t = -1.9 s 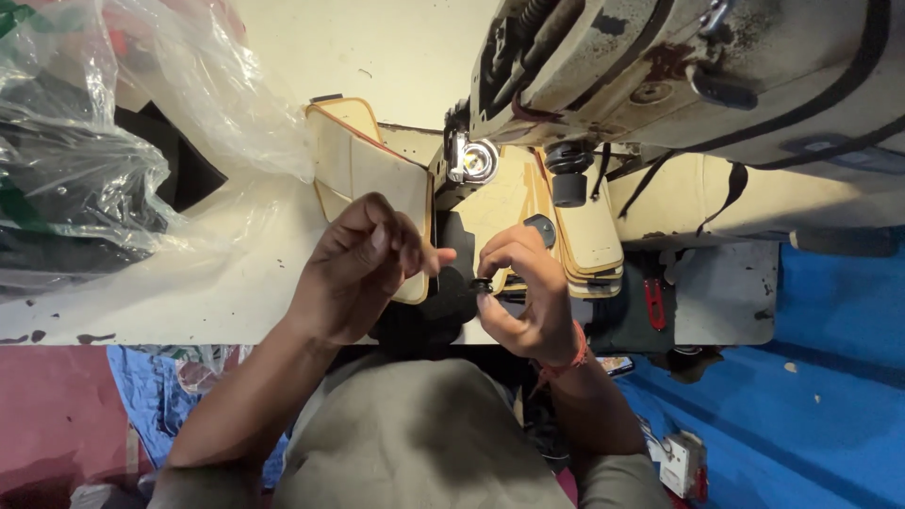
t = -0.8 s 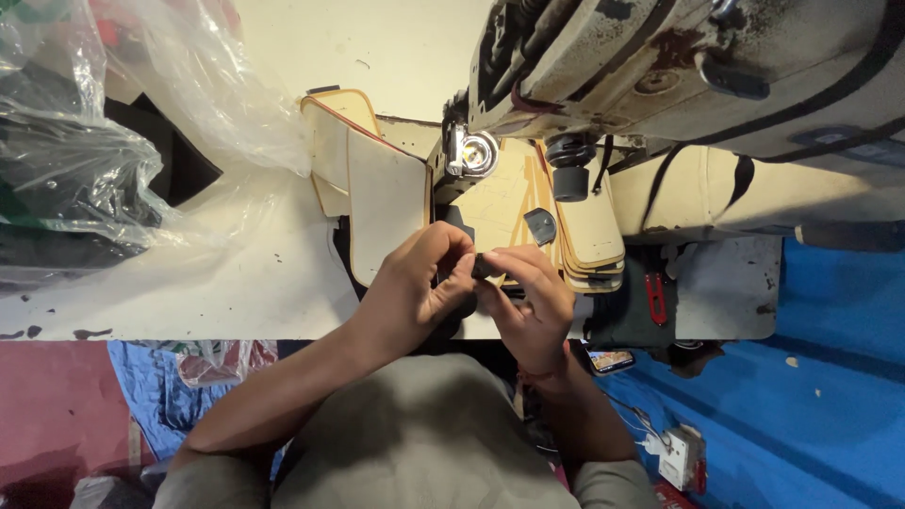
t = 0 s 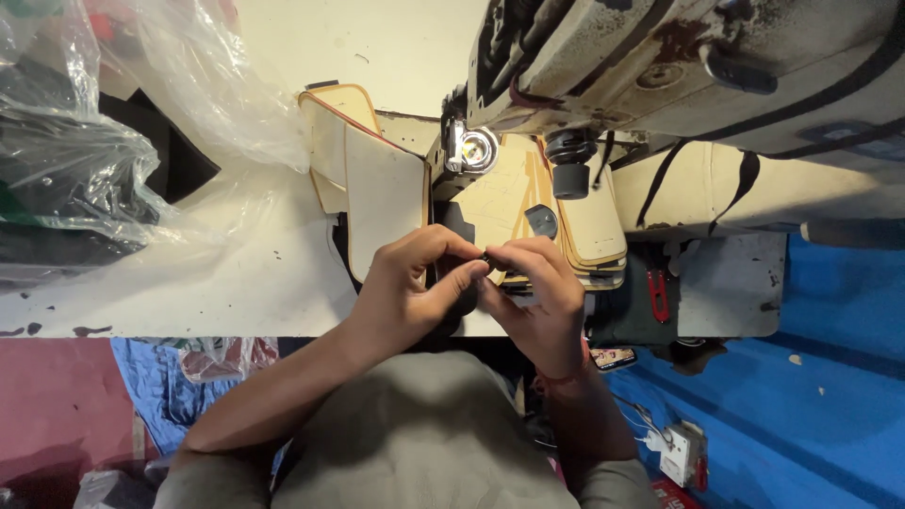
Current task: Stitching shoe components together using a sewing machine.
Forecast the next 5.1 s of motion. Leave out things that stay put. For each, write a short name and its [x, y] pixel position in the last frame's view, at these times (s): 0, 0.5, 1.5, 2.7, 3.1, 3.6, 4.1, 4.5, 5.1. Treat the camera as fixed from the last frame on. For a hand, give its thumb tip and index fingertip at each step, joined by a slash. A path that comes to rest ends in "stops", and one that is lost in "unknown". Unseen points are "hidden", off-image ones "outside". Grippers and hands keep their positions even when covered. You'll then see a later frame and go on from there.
small round metal bobbin case: [488, 262] [486, 271] [492, 277] [493, 286] [484, 290] [492, 282] [494, 277] [510, 273] [497, 178]
small silver bobbin: hidden hidden hidden hidden hidden [475, 287] [457, 286] [440, 284] [417, 282]
left hand: [479, 272]/[469, 260] [473, 265]/[471, 274] [459, 259]/[467, 264] [480, 283]/[477, 275] [478, 291]/[465, 274] [472, 295]/[472, 272] [479, 284]/[475, 280] [462, 266]/[461, 269] [400, 276]/[396, 274]
right hand: [477, 277]/[496, 247] [485, 287]/[497, 258] [491, 293]/[507, 265] [489, 296]/[500, 269] [481, 297]/[494, 276] [490, 297]/[511, 264] [486, 293]/[536, 253] [504, 294]/[547, 265] [492, 190]/[508, 181]

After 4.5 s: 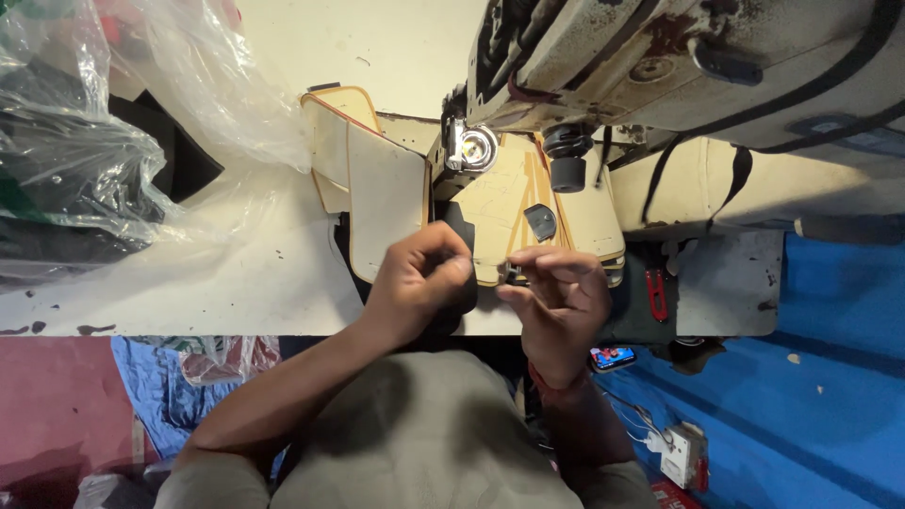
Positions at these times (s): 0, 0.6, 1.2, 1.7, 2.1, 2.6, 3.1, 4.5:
small round metal bobbin case: [509, 271] [497, 176] [482, 133] stops
small silver bobbin: [440, 281] [417, 279] hidden hidden hidden hidden hidden hidden
cream shoe component with yellow edges: [386, 201] [386, 201] [386, 201] [386, 201] [386, 201] [386, 201] [386, 201] [401, 183]
left hand: [462, 264]/[461, 267] [400, 273]/[396, 271] [479, 269]/[476, 248] [466, 180]/[432, 188] [459, 159]/[424, 181] [463, 154]/[438, 182] [536, 367]/[557, 340] [456, 160]/[439, 153]
right hand: [503, 292]/[545, 263] [491, 189]/[507, 179] [499, 180]/[498, 185] [516, 179]/[520, 168] [464, 204]/[481, 224] [476, 199]/[500, 223] [523, 346]/[503, 289] outside

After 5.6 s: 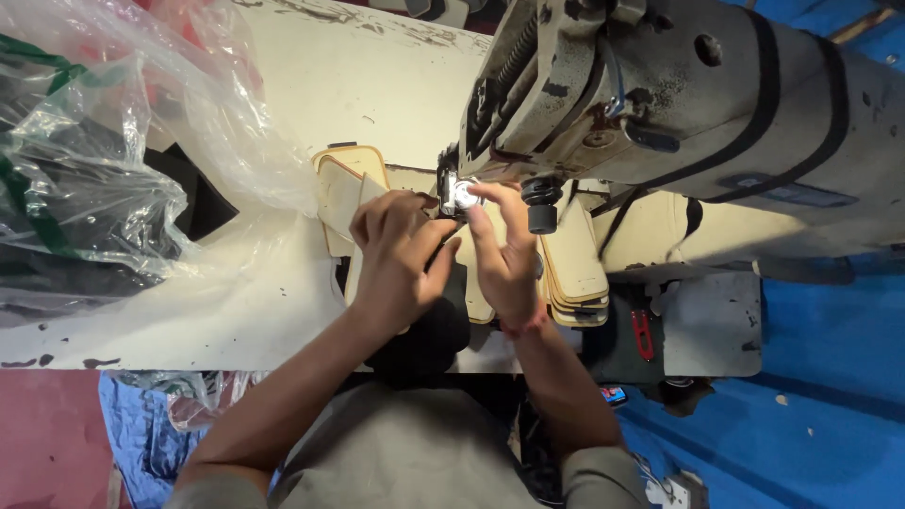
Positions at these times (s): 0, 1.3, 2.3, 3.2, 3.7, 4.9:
rounded metal cover plate: hidden [532, 244] [473, 205] [457, 204] stops
cream shoe component with yellow edges: [382, 240] [389, 259] [374, 270] [368, 252] [378, 252] [389, 255]
left hand: [454, 248]/[450, 230] [384, 247]/[359, 212] [376, 249]/[385, 234] [366, 238]/[388, 211] [389, 222]/[401, 210] [397, 232]/[405, 212]
right hand: [475, 210]/[474, 194] [535, 251]/[535, 237] [491, 206]/[494, 198] [442, 245]/[429, 221] [460, 217]/[466, 197] [464, 210]/[466, 201]

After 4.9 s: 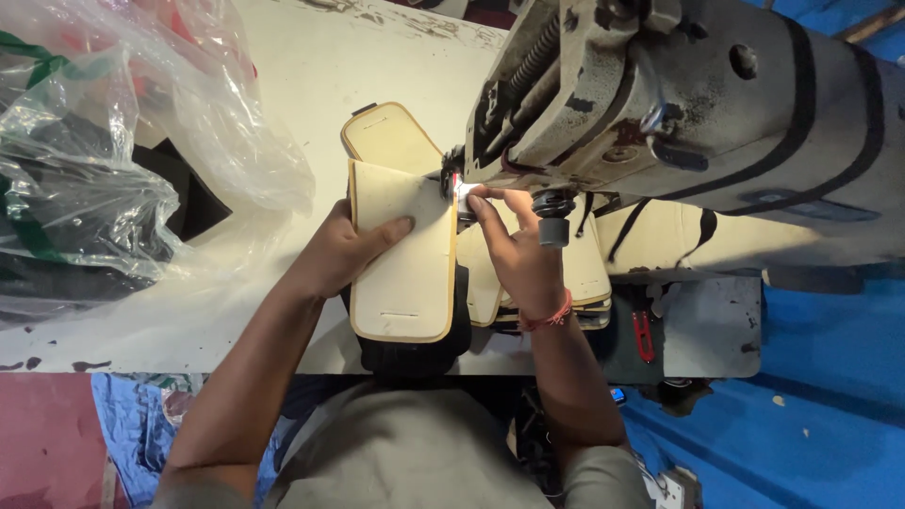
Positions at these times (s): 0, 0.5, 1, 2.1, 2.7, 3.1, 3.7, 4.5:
cream shoe component with yellow edges: [403, 250] [403, 242] [402, 243] [398, 231] [398, 224] [398, 206] [399, 175] [388, 148]
left hand: [406, 224]/[413, 203] [406, 217]/[414, 193] [407, 217]/[414, 199] [393, 265]/[400, 241] [394, 260]/[400, 234] [401, 251]/[404, 224] [403, 217]/[408, 192] [399, 175]/[396, 154]
right hand: [477, 203]/[478, 192] [551, 229]/[561, 216] [714, 278]/[750, 266] [443, 300]/[436, 303] [448, 299]/[433, 312] [449, 285]/[434, 291] [451, 250]/[433, 263] [431, 278]/[413, 281]

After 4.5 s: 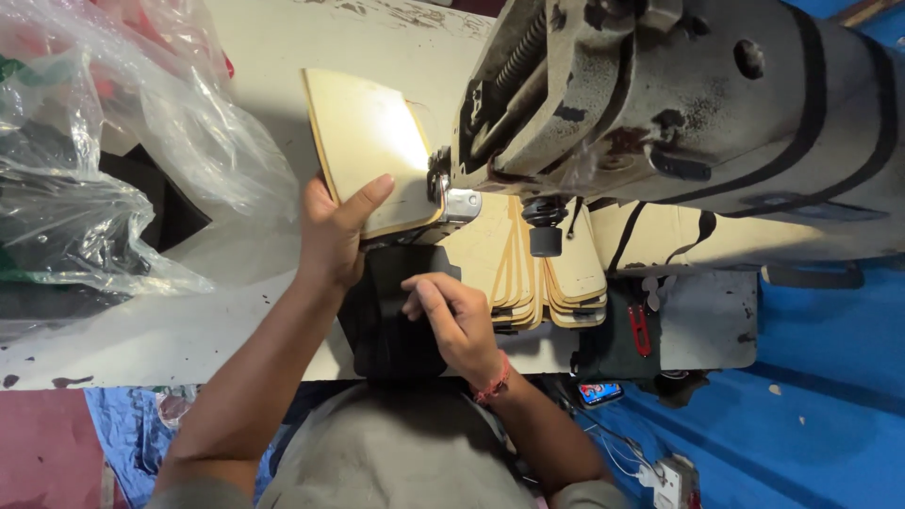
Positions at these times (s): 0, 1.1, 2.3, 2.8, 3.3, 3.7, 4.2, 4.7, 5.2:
cream shoe component with yellow edges: [373, 156] [350, 209] [356, 184] [349, 219] [349, 236] [356, 211] [375, 265] [391, 257] [392, 242]
left hand: [386, 182]/[383, 159] [402, 238]/[396, 224] [394, 205]/[395, 201] [391, 214]/[415, 216] [430, 280]/[453, 285] [367, 209]/[343, 141] [365, 249]/[358, 206] [374, 247]/[359, 204] [384, 288]/[380, 218]
right hand: [424, 285]/[406, 288] [425, 317]/[416, 315] [423, 319]/[415, 315] [426, 322]/[422, 316] [434, 330]/[437, 309] [431, 317]/[418, 301] [411, 321]/[389, 304] [436, 320]/[433, 334] [447, 304]/[439, 320]

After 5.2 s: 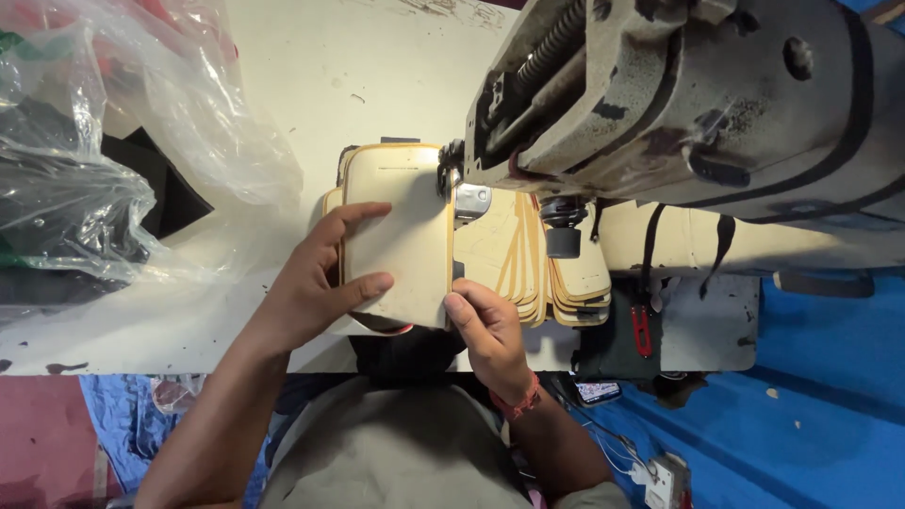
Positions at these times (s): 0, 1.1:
cream shoe component with yellow edges: [399, 235] [398, 162]
left hand: [392, 283]/[388, 211] [393, 199]/[382, 127]
right hand: [453, 300]/[444, 316] [454, 235]/[437, 250]

